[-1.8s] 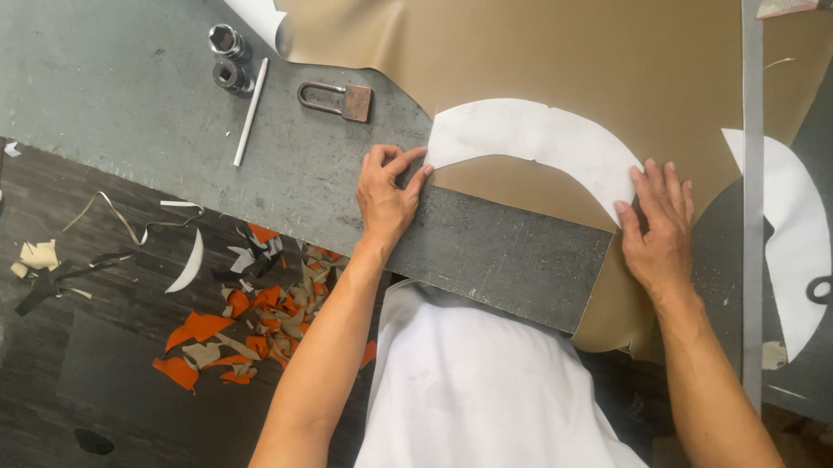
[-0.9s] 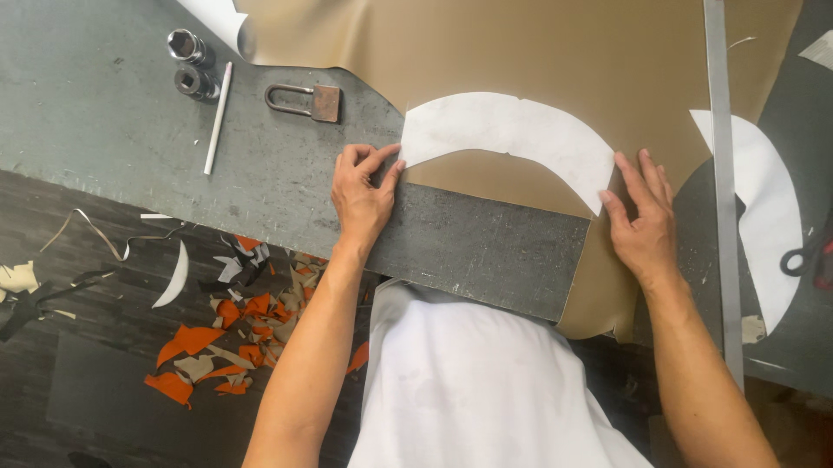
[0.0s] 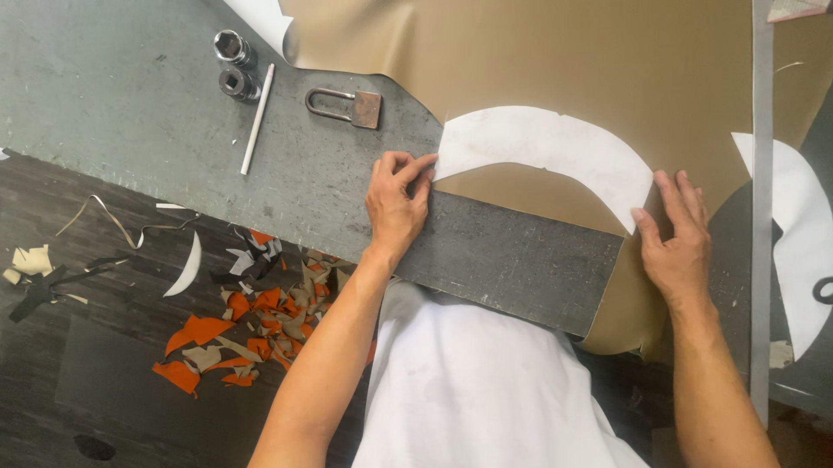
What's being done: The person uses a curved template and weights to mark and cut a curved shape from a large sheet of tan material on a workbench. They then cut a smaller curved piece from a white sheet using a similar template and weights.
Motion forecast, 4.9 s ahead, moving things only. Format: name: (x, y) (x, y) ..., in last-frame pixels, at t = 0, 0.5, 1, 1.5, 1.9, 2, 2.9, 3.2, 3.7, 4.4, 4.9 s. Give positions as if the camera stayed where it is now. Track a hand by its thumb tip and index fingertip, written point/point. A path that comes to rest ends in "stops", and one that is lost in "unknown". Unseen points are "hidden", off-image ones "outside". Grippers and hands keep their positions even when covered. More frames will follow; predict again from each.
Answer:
curved white paper template: (552, 140) (567, 163) stops
dark metal socket: (237, 83) (237, 83) (253, 97) (550, 229) (548, 159) (544, 159) (530, 147) stops
shiny chrome socket: (233, 48) (233, 48) (261, 77) (572, 229) (673, 199) (658, 202) (640, 199) (640, 199) (640, 199) hidden hidden
rusty padlock: (350, 107) (350, 107) (350, 107) (350, 107) (350, 107) (350, 107) (401, 134) (430, 63) (432, 53) stops
red and black handled scissors: (825, 289) (825, 289) (825, 289) (825, 289) (825, 289) (825, 289) outside outside outside (758, 348) (569, 309)
left hand: (431, 173)/(434, 159) (350, 151)/(331, 121) (290, 93)/(268, 67) (562, 256)/(590, 208) (552, 173)/(560, 123) (546, 177)/(556, 125) (415, 160)/(400, 114) (440, 91)/(425, 38) (448, 161)/(456, 146) (650, 239)/(657, 212) (629, 249)/(652, 204)
right hand: (634, 213)/(659, 176) (645, 205)/(672, 172) (642, 204)/(657, 178) (556, 255)/(576, 190) (634, 206)/(656, 177) (618, 205)/(644, 177) (818, 335)/outside (819, 335)/outside outside (678, 394)/(697, 368) (521, 330)/(523, 323)

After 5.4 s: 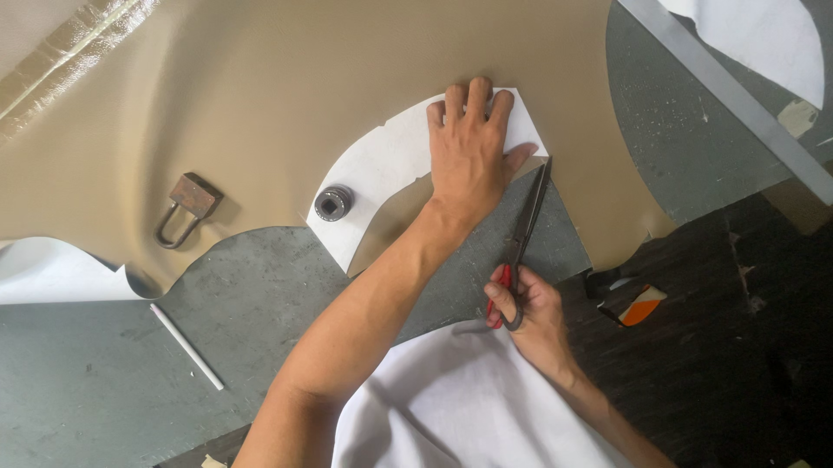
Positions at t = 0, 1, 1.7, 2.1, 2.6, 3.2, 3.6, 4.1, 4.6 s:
red and black handled scissors: (522, 238) (572, 216) (573, 191) (569, 180) (563, 162) (573, 157) (628, 175) (624, 172) (606, 169)
left hand: (529, 152)/(504, 99) (524, 138)/(504, 86) (509, 120)/(508, 91) (495, 119)/(508, 91) (492, 124)/(507, 90) (498, 117)/(507, 88) (497, 124)/(515, 84) (502, 119)/(515, 98) (555, 102)/(517, 114)
right hand: (487, 287)/(489, 283) (560, 279)/(570, 263) (565, 258)/(573, 240) (561, 247)/(572, 231) (554, 228)/(565, 214) (597, 222)/(590, 212) (683, 231)/(667, 213) (679, 223)/(663, 199) (664, 218)/(647, 195)

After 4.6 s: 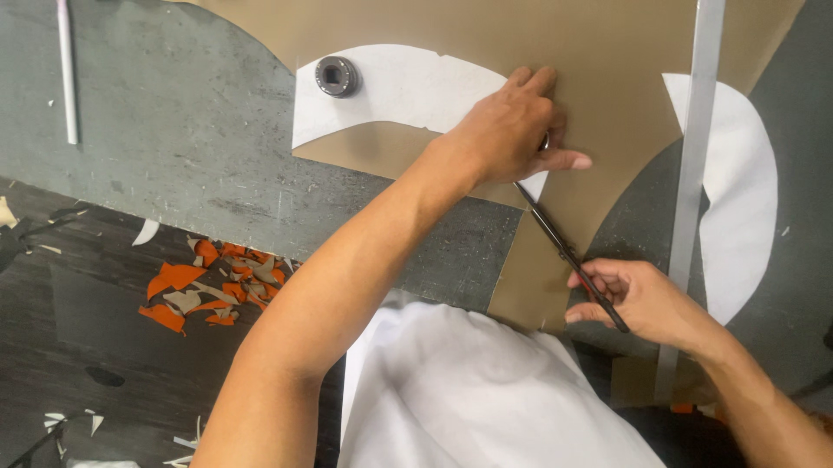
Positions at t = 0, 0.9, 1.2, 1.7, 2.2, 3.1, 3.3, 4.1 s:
red and black handled scissors: (565, 251) (554, 234) (560, 235) (561, 216) (558, 198) (549, 169) (545, 168) (525, 206)
left hand: (580, 171)/(543, 152) (467, 141)/(462, 113) (479, 197)/(453, 134) (482, 200)/(463, 142) (484, 201)/(446, 132) (492, 199)/(419, 123) (494, 200)/(418, 123) (444, 171)/(424, 130)
right hand: (569, 317)/(569, 290) (562, 305)/(569, 280) (563, 299)/(575, 280) (573, 281)/(580, 262) (574, 264)/(580, 235) (577, 234)/(586, 203) (573, 231)/(583, 207) (539, 269)/(541, 253)

